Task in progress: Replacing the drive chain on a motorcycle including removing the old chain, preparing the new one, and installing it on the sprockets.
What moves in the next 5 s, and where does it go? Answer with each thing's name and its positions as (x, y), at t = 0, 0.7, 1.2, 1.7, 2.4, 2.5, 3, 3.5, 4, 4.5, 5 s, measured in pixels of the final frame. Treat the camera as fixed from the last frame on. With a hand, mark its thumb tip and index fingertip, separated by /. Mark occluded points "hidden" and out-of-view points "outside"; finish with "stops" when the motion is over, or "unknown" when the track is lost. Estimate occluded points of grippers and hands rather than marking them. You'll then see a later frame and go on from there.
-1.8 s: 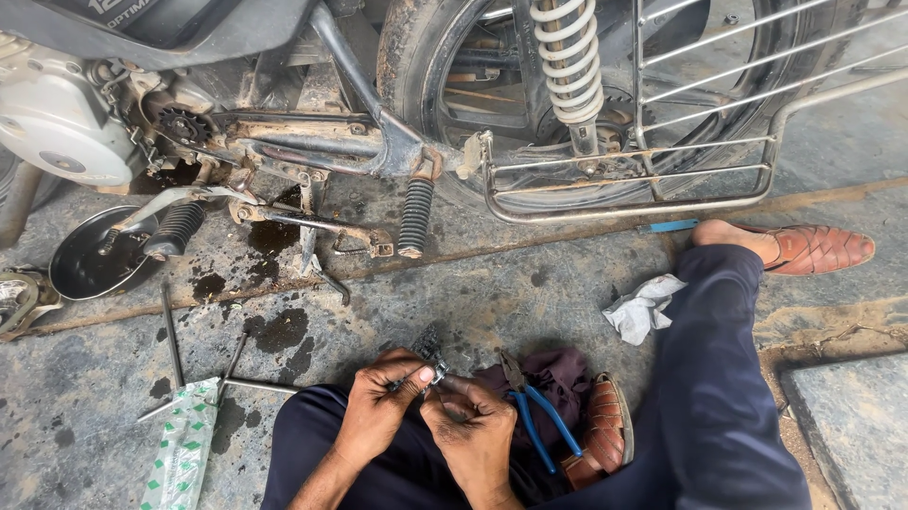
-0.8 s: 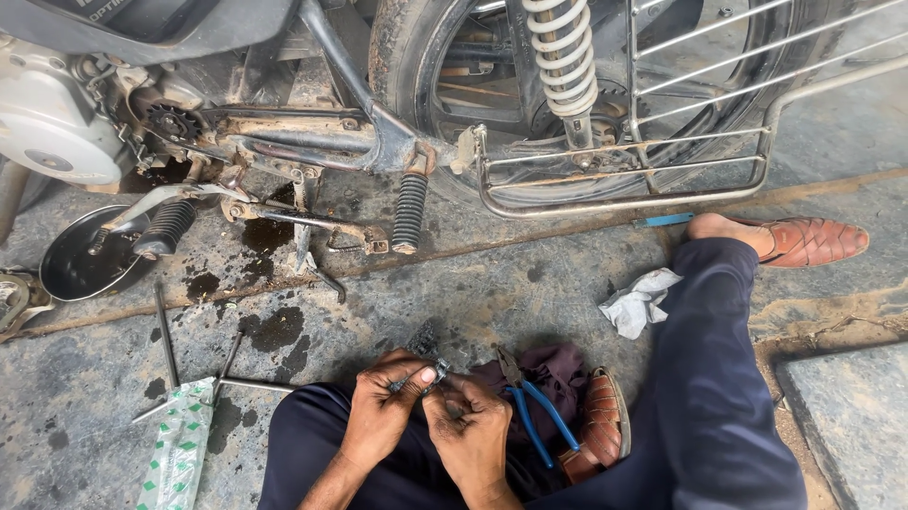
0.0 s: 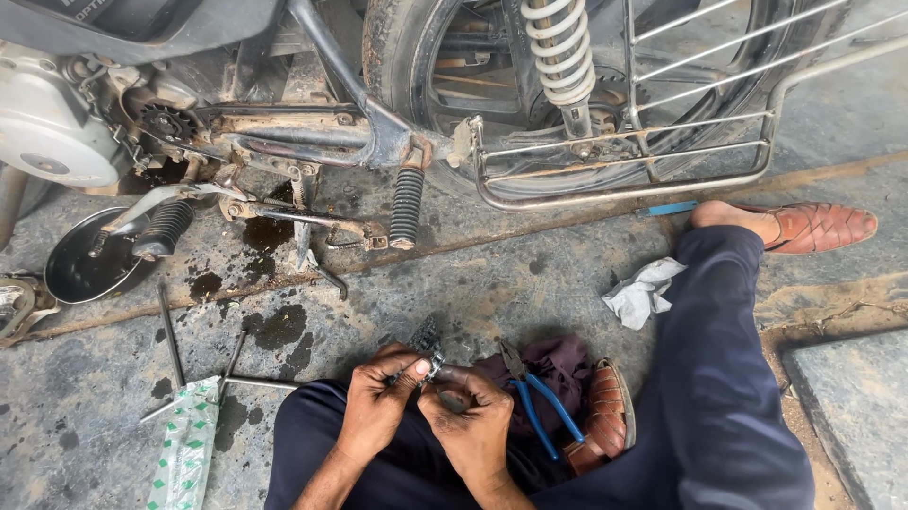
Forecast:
metal drive chain: (428, 351) (434, 350) (415, 354) (391, 344) (392, 357) stops
left hand: (427, 367)/(433, 367) (427, 365)/(433, 366) (397, 352)/(402, 357) (368, 337)/(379, 343) (398, 363)/(401, 374) (400, 364)/(401, 375) (400, 369)/(402, 380) (401, 369)/(402, 380) (399, 367)/(401, 375) (399, 368)/(403, 376) (390, 358)/(394, 367)
right hand: (426, 388)/(435, 368) (427, 385)/(438, 369) (466, 377)/(474, 357) (463, 367)/(466, 346) (394, 384)/(420, 383) (395, 388)/(419, 388) (392, 394)/(416, 390) (395, 394)/(416, 387) (390, 392)/(410, 384) (397, 392)/(417, 386) (421, 386)/(434, 377)

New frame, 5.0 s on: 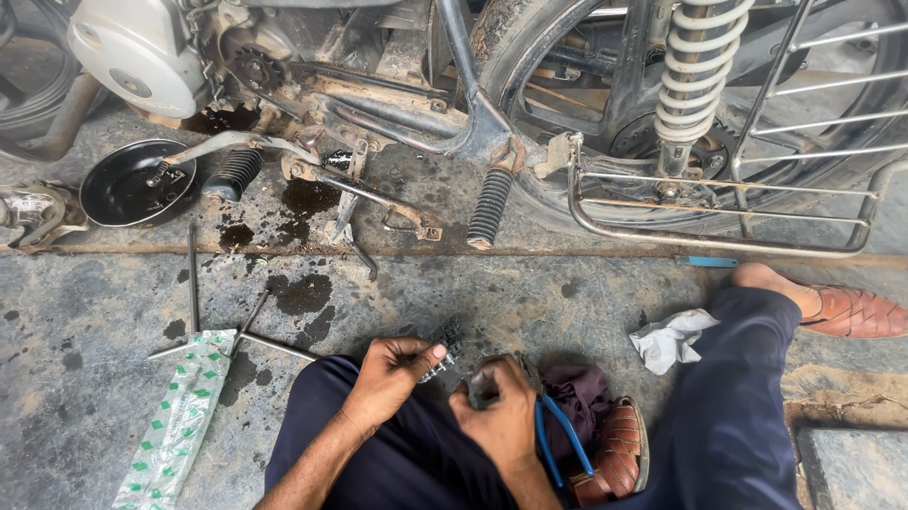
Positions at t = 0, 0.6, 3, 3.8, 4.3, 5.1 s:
metal drive chain: (441, 354) (431, 342) (653, 243) (632, 240) (633, 236) (659, 209)
left hand: (443, 353)/(443, 363) (438, 359)/(430, 338) (423, 253)/(424, 253) (415, 260)/(415, 246) (495, 262)/(477, 236) unknown
right hand: (464, 387)/(481, 381) (505, 377)/(503, 360) outside (845, 147)/(831, 149) (755, 144)/(772, 130) (747, 146)/(755, 128)

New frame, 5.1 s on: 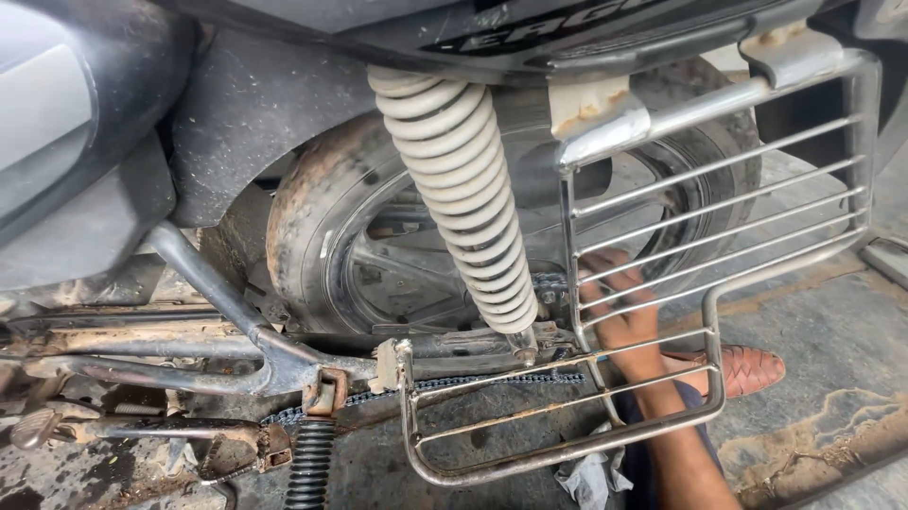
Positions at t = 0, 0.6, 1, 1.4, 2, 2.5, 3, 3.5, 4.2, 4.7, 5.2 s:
metal drive chain: (511, 378) (552, 385) (539, 394) (410, 283) (394, 322) (355, 343) (310, 353) (241, 320) (203, 338) (229, 347) (233, 346)
motorcycle rear wheel: (511, 248) (511, 248) (521, 268) (530, 266) (520, 271) (526, 276) stops
right hand: (567, 295)/(570, 270) (628, 336)/(638, 329) (693, 297)/(698, 277) (675, 332)/(671, 323) (658, 338)/(642, 342) (732, 328)/(740, 297) (348, 358)/(362, 299) (279, 328)/(287, 323) (320, 326)/(317, 322) (303, 322)/(318, 312) (298, 297)/(305, 289)

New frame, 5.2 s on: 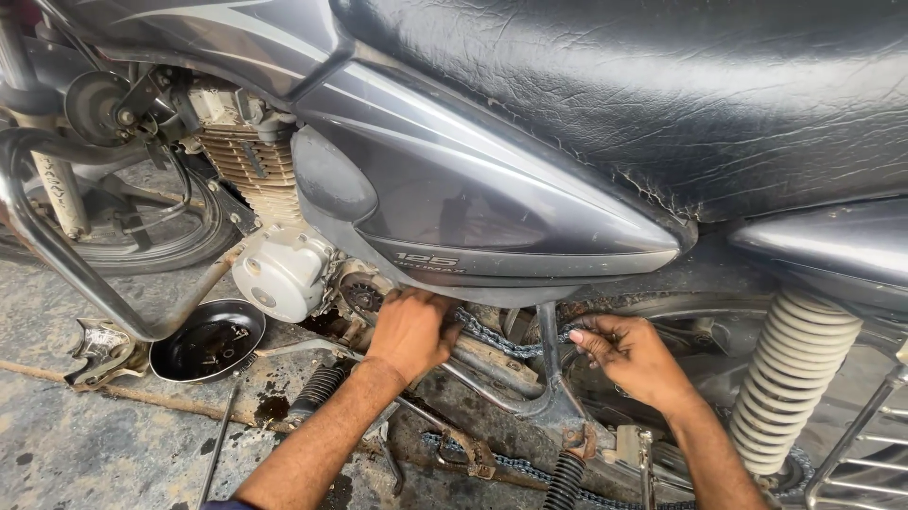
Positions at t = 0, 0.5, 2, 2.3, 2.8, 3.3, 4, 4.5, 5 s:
metal drive chain: (508, 344) (509, 344) (474, 334) (475, 330) (468, 327) (468, 326) (465, 329) stops
motorcycle rear wheel: (752, 418) (752, 418) (752, 418) (752, 418) (752, 418) (752, 418) (733, 423) stops
left hand: (454, 332)/(451, 305) (473, 337)/(457, 313) (346, 301)/(354, 295) (341, 304)/(352, 272) (369, 297)/(351, 299) (358, 289)/(356, 304) (345, 310)/(364, 312) (356, 312)/(357, 322) (364, 315)/(358, 330)
right hand: (575, 337)/(569, 331) (574, 335)/(565, 325) (576, 385)/(574, 367) (567, 364)/(571, 349) (541, 373)/(547, 377) (565, 375)/(565, 367) (531, 356)/(539, 364) (581, 396)/(555, 379) (566, 393)/(554, 375)

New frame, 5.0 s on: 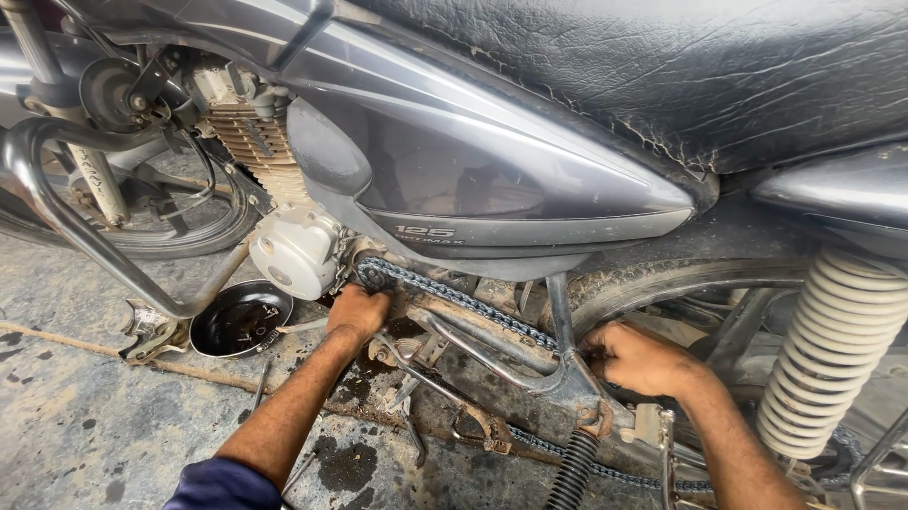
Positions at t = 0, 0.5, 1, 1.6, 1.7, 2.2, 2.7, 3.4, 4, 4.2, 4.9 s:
metal drive chain: (482, 309) (483, 306) (485, 313) (488, 311) (488, 302) (486, 309) (484, 298) (500, 309) (523, 320) (523, 320) (574, 338)
left hand: (387, 296)/(382, 311) (395, 302)/(393, 319) (397, 298)/(381, 317) (398, 294)/(383, 317) (403, 295)/(386, 318) (398, 309)/(399, 318) (397, 310)/(390, 311) (417, 314)/(404, 325) (421, 375)/(412, 365) (447, 349)/(438, 336) (477, 320)/(465, 321)
right hand: (592, 370)/(580, 352) (552, 344)/(549, 338) (589, 375)/(583, 363) (591, 350)/(597, 344) (590, 343)/(597, 339) (572, 336)/(567, 332) (601, 358)/(607, 343) (429, 329)/(437, 326) (466, 353)/(466, 331) (470, 349)/(468, 347) (698, 494)/outside

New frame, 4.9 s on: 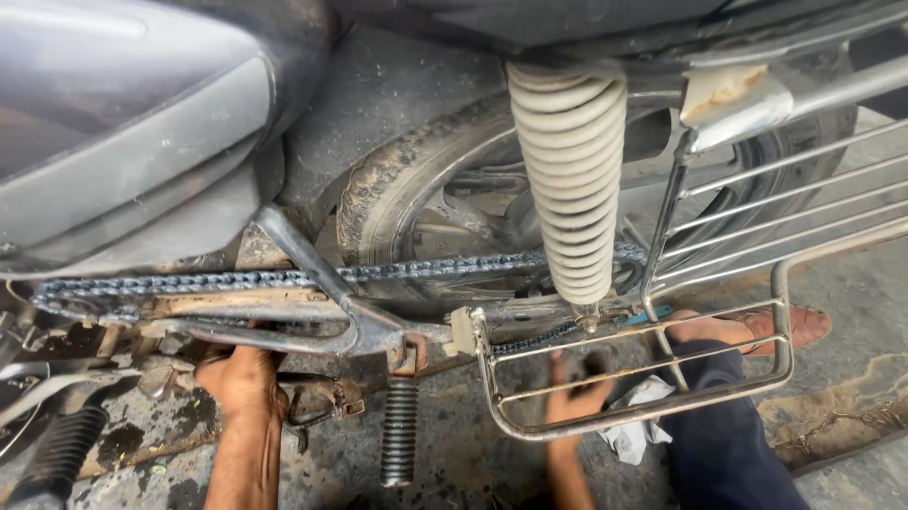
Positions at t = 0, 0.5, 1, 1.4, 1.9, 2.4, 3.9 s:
left hand: (254, 316)/(247, 320) (304, 322)/(295, 328) (353, 322)/(342, 320) (369, 340)/(363, 333) (378, 338)/(367, 328) (387, 338)/(374, 335) (419, 332)/(411, 321)
right hand: (545, 357)/(577, 352) (467, 345)/(471, 335) (449, 339)/(455, 328) (447, 337)/(445, 327) (434, 327)/(435, 318) (426, 338)/(436, 325) outside/(538, 491)

